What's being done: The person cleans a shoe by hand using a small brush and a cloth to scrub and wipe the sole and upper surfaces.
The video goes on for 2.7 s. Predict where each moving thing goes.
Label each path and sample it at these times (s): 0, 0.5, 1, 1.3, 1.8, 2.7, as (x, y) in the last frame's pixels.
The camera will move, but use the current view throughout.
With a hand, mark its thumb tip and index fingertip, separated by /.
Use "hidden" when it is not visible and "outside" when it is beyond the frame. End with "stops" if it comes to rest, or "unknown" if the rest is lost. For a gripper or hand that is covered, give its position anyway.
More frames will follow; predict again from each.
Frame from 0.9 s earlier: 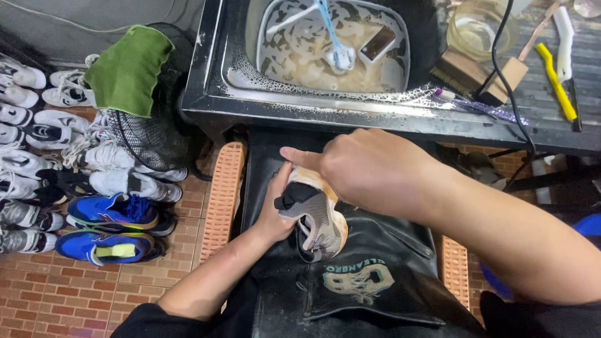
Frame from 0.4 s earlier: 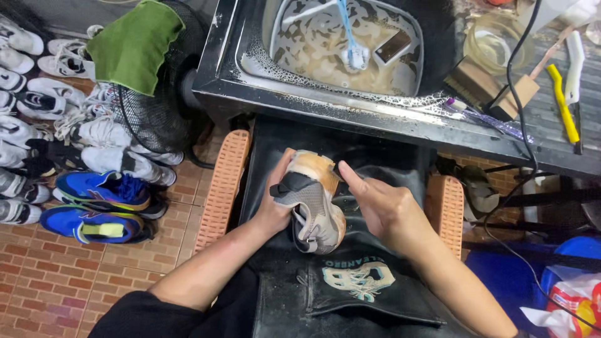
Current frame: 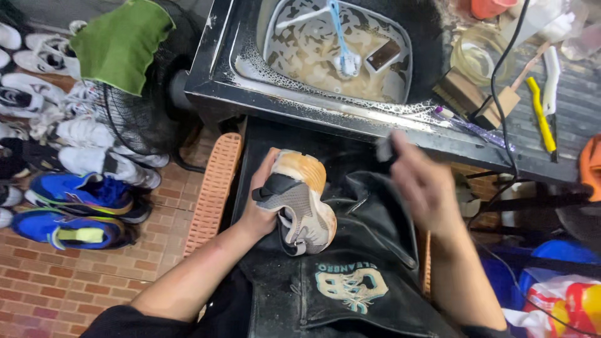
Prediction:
grey and beige sneaker with orange sole: (298, 202) (300, 198) (298, 196) (301, 195) (299, 189) (311, 202)
small dark scrubbing brush: (385, 150) (396, 93) hidden hidden hidden hidden
left hand: (298, 186)/(291, 164) (297, 193)/(302, 158) (293, 193)/(302, 151) (292, 199)/(307, 153) (295, 193)/(306, 152) (309, 191)/(308, 150)
right hand: (394, 167)/(391, 134) (405, 94)/(400, 83) (384, 86)/(384, 90) (384, 80)/(379, 79) (394, 65)/(392, 73) (575, 54)/(568, 51)

